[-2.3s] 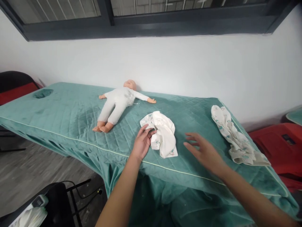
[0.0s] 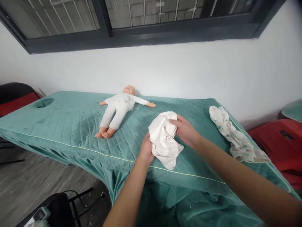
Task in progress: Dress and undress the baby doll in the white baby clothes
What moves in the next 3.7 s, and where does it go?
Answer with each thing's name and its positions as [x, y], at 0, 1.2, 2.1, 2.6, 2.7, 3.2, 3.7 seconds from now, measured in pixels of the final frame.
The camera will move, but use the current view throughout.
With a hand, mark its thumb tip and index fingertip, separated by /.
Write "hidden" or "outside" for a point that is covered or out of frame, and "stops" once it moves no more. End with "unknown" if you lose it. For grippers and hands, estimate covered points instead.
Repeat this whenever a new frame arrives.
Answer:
white baby shirt with patterned sleeves: [165, 139] [179, 134] [188, 126] [189, 130] [187, 132] [181, 136] [177, 132]
right hand: [168, 120]/[166, 118] [183, 124]/[183, 126] [208, 110]/[203, 115] unknown

